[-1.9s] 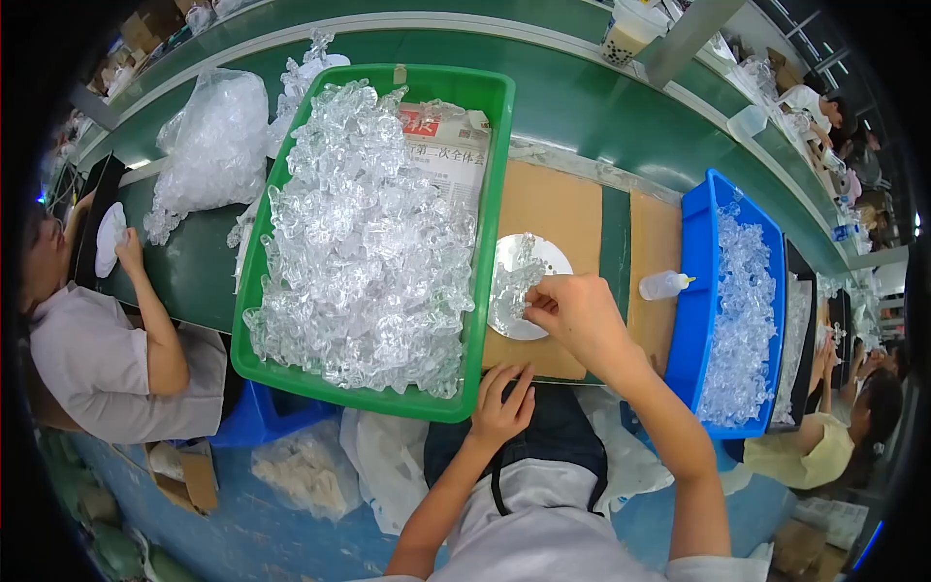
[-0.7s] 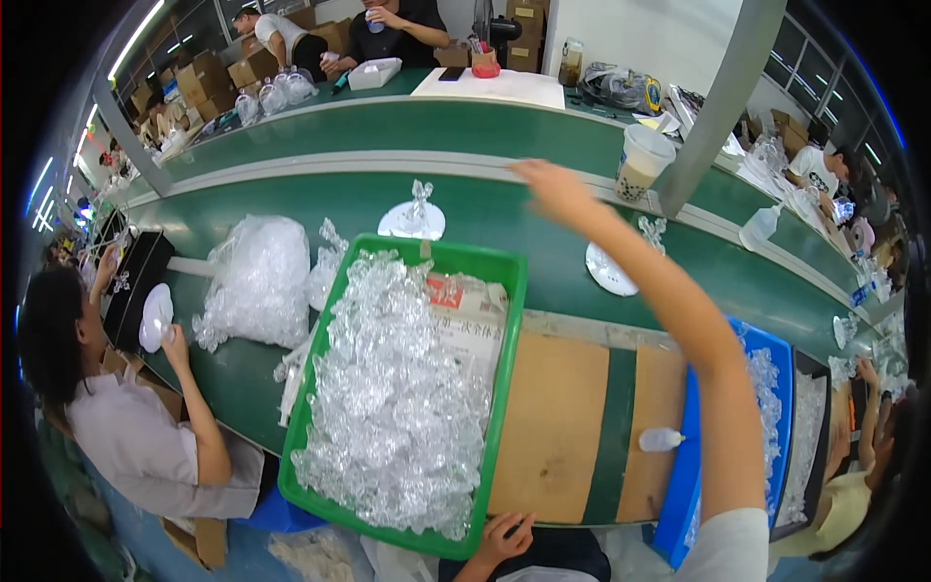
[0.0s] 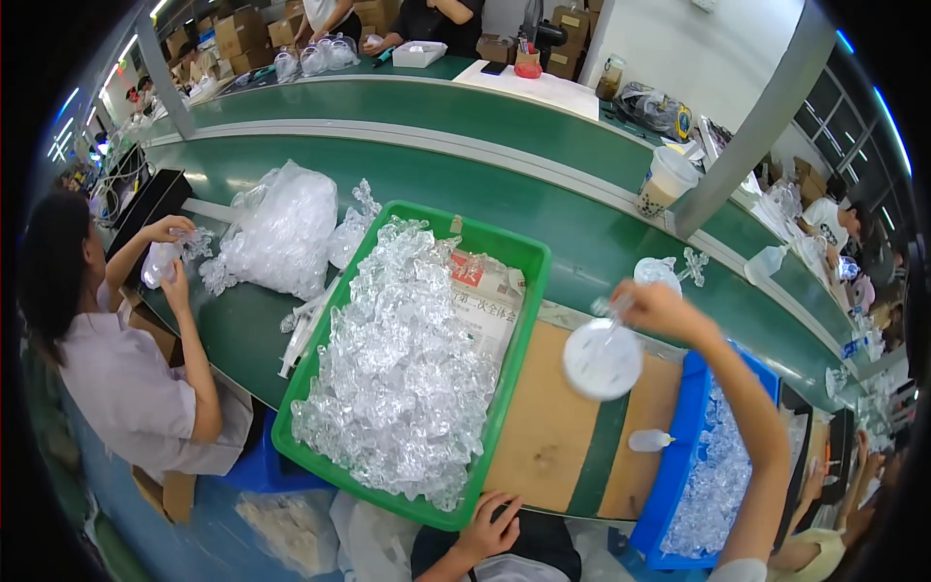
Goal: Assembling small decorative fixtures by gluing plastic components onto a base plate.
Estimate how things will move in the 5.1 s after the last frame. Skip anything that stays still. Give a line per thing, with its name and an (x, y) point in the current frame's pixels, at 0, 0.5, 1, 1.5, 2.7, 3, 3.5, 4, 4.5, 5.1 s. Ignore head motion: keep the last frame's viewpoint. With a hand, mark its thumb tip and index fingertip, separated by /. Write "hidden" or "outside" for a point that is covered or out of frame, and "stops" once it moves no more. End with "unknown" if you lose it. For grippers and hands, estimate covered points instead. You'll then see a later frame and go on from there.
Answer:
white round base plate with clear cross: (602, 359) (534, 442) (537, 445) (549, 444) (553, 443) (554, 442) (554, 446) (554, 448) (575, 450) (563, 453)
clear plastic figurine: hidden hidden (580, 439) (574, 472) (551, 454) (543, 454) (545, 452) (552, 454) (599, 465) (578, 468)
left hand: (516, 516)/(522, 500) (536, 484)/(532, 456) (526, 492)/(544, 472) (532, 485)/(528, 460) unknown
right hand: (632, 314)/(623, 293) (485, 267)/(481, 262) (587, 445)/(569, 442) (557, 477)/(568, 453) (544, 452)/(561, 442) (538, 454)/(553, 445) (538, 452)/(554, 446) (544, 454)/(560, 444) (585, 468)/(593, 454) (566, 475)/(579, 464)

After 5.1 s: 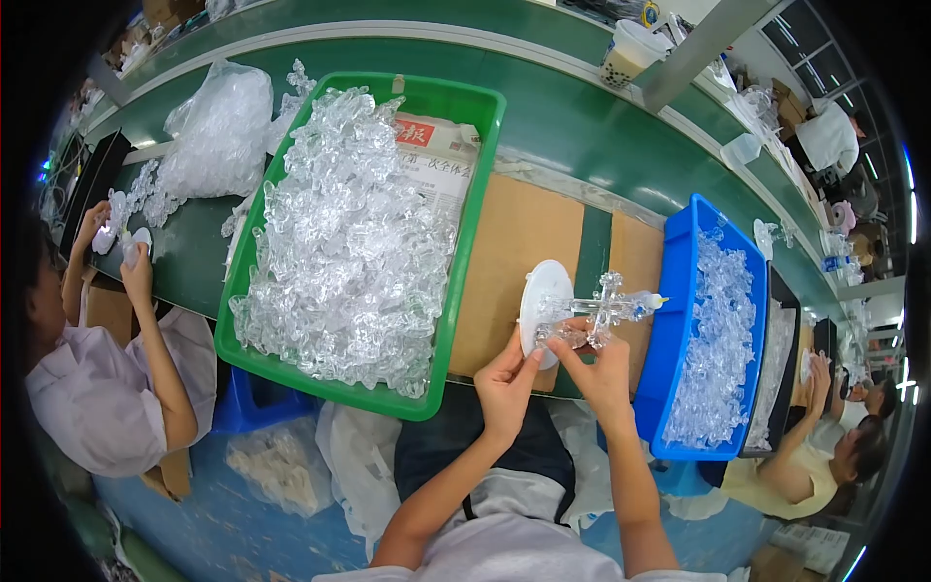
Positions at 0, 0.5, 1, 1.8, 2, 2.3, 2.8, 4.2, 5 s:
white round base plate with clear cross: (545, 311) (515, 293) stops
clear plastic figurine: (564, 335) (500, 311) stops
small clear plastic ornament: hidden hidden (688, 322) (545, 316) stops
small glue squeeze bottle: (637, 306) (637, 306) (637, 306) (637, 306) (637, 306) (633, 302) (567, 384) (582, 379) (540, 376)
small cap with yellow needle tip: (659, 300) (659, 300) (659, 300) (659, 300) (659, 300) (645, 294) (560, 359) (569, 350) (528, 348)
left hand: (540, 354)/(521, 321) (500, 371)/(493, 331) (500, 368)/(502, 330) (510, 356)/(519, 333) (514, 345)/(520, 319) (513, 341)/(516, 316) (507, 341)/(512, 315) (508, 341)/(513, 316) (501, 314)/(495, 286)
right hand: (552, 345)/(564, 332) (510, 317)/(515, 299) (685, 330)/(687, 320) (547, 323)/(550, 310) (580, 332)/(594, 314) (619, 307)/(647, 297) (556, 392)/(568, 360) (562, 386)/(579, 356) (523, 381)/(539, 353)

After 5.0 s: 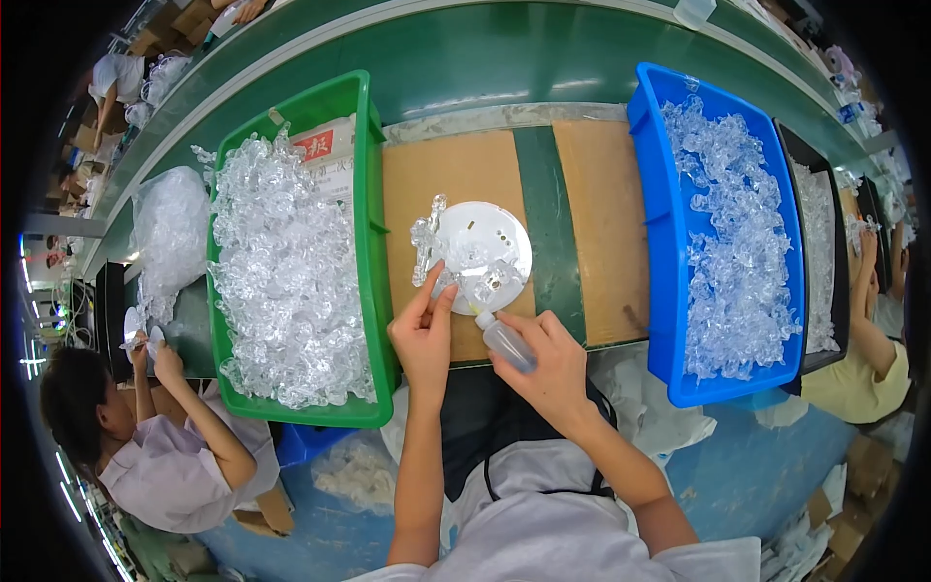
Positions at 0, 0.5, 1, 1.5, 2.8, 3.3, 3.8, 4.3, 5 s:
white round base plate with clear cross: (479, 258) (478, 260) (480, 256) (599, 17) stops
small glue squeeze bottle: (509, 345) (507, 347) (603, 262) (605, 247) stops
large translucent glue bottle: (694, 10) (694, 10) (694, 10) (694, 10) (703, 16) (740, 51) (614, 80) (416, 228) (496, 356)
long white nozzle cap: hidden hidden hidden hidden outside (774, 40) (693, 12) (410, 170) (557, 334)
small cap with yellow needle tip: (484, 319) (483, 322) (619, 262) (621, 239) stops
left hand: (453, 289)/(437, 263) (450, 289)/(435, 263) (457, 294)/(441, 265) (479, 365)/(472, 347) (460, 354)/(443, 333) (465, 333)/(451, 310) (595, 203)/(485, 128) (491, 226)/(397, 197) (522, 397)/(551, 304)
right hand: (500, 353)/(506, 317) (500, 355)/(505, 319) (582, 278)/(624, 249) (596, 327)/(595, 287) (695, 8)/(737, 16) (737, 35)/(746, 35) (668, 55)/(672, 32) (399, 208)/(429, 173) (545, 362)/(537, 328)

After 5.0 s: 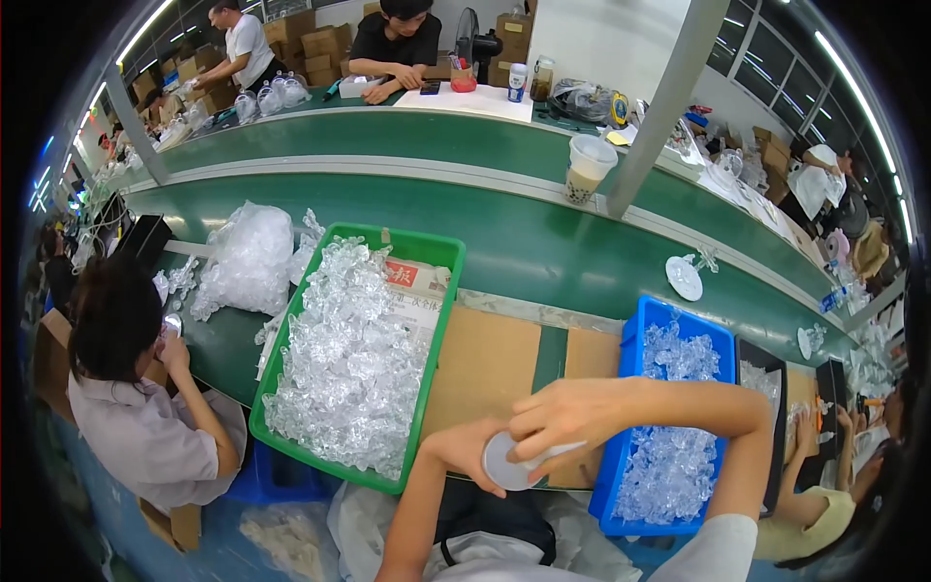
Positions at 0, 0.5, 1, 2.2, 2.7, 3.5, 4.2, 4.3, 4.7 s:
small glue squeeze bottle: (581, 418) (581, 418) (578, 418) (554, 450) (555, 483) (562, 481) (559, 462) (558, 462) (532, 473)
large translucent glue bottle: (511, 460) (499, 401) (487, 402) stops
long white nozzle cap: (550, 453) (589, 364) (596, 375) stops
small cap with yellow needle tip: (593, 415) (593, 415) (592, 417) (567, 452) (574, 479) (587, 474) (582, 453) (581, 453) (590, 416)
left hand: (504, 497)/(538, 445) (520, 428)/(490, 366) (536, 487)/(515, 457) (573, 456)/(561, 439) (556, 503)/(562, 492) (561, 509)/(572, 495) (577, 483)/(579, 461) (571, 489)/(574, 470) (557, 491)/(542, 478)
right hand: (536, 469)/(537, 450) (590, 391)/(605, 371) (584, 420)/(599, 407) (550, 455)/(578, 452) (556, 486)/(570, 472) (562, 484)/(580, 468) (559, 462)/(578, 446) (566, 469)/(573, 448) (583, 430)/(583, 412)

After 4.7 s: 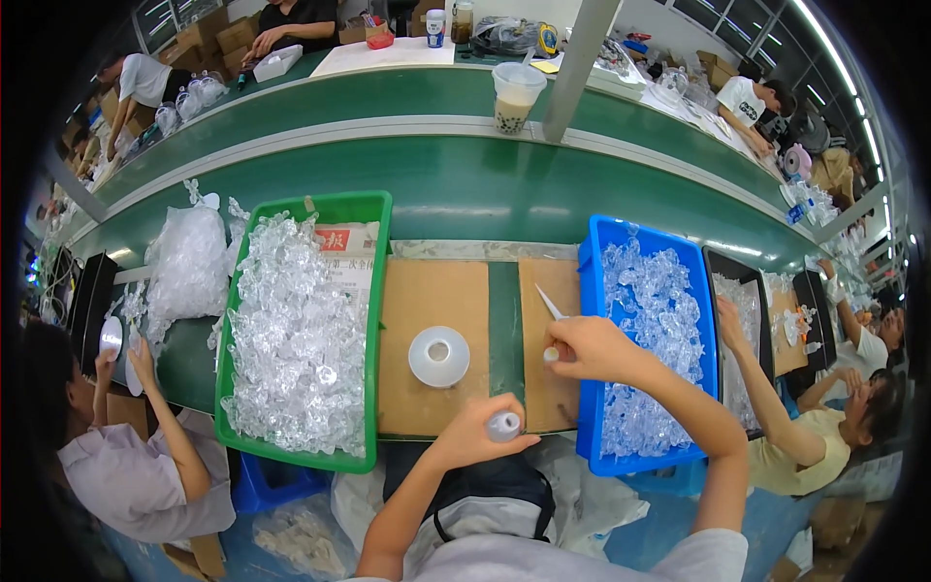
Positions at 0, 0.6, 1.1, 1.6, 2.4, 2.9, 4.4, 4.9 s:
small glue squeeze bottle: (503, 426) (424, 463) (406, 446) (440, 423) (462, 415) hidden (470, 398) (479, 388)
large translucent glue bottle: (439, 356) (439, 356) (461, 357) (554, 356) (530, 366) (518, 364) (524, 347) (535, 336)
small cap with yellow needle tip: (551, 354) hidden hidden (493, 337) stops
left hand: (534, 441)/(515, 430) (461, 461)/(438, 455) (434, 450)/(409, 427) (462, 430)/(434, 398) (487, 428)/(455, 394) unknown
right hand: (550, 369)/(547, 350) (505, 401)/(504, 328) (444, 380)/(484, 325) (533, 374)/(597, 325) (538, 387)/(534, 340) (538, 384)/(515, 342) (564, 361)/(521, 322) (570, 354)/(531, 312)

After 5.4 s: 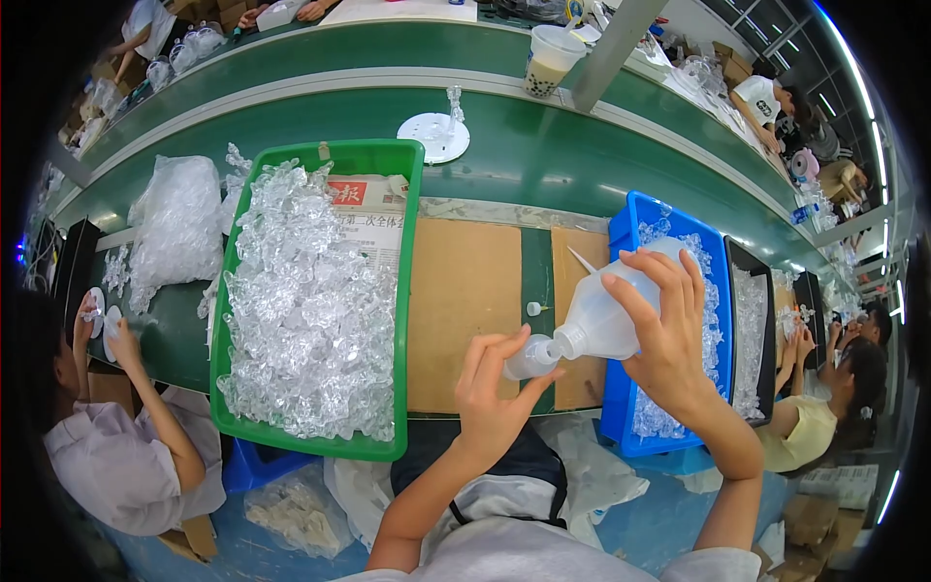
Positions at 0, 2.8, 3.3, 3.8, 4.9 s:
small glue squeeze bottle: (531, 356) (528, 354) (528, 355) (528, 355) (458, 345)
large translucent glue bottle: hidden (615, 302) (616, 302) (615, 302) (567, 325)

